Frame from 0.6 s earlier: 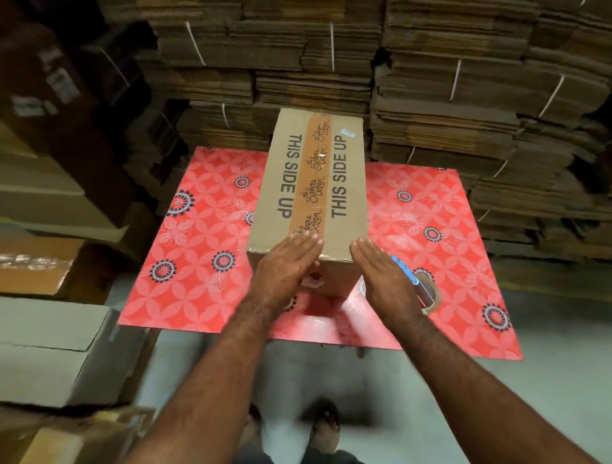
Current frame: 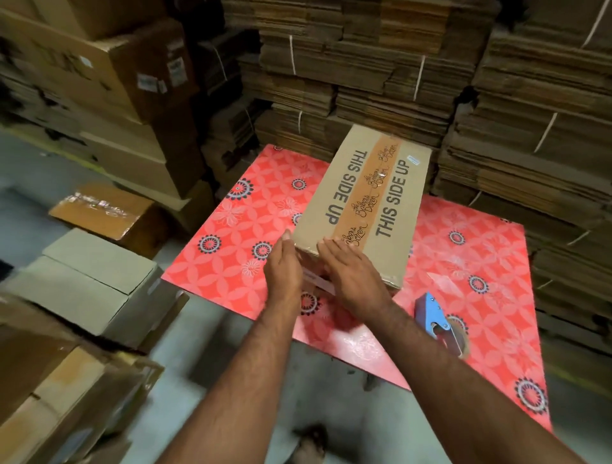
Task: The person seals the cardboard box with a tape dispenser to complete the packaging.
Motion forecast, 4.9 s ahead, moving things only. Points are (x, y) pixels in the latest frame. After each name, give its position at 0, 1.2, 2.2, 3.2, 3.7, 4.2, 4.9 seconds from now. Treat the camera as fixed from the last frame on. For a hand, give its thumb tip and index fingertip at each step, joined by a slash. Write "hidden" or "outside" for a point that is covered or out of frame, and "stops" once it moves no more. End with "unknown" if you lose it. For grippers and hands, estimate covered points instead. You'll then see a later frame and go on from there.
taped cardboard box printed THIS SIDE UP: (363, 210) (357, 210) (361, 204) (357, 202) (355, 199) (356, 206) (359, 200)
left hand: (290, 232)/(299, 235) (251, 224)/(290, 240) (278, 260)/(297, 230) (305, 248)/(323, 234) (325, 245)/(302, 207) (298, 242)/(300, 217) (307, 256)/(326, 234)
right hand: (334, 279)/(322, 240) (292, 250)/(306, 227) (299, 255)/(313, 230) (358, 273)/(360, 243) (348, 259)/(403, 264) (387, 282)/(401, 277) (348, 274)/(358, 247)

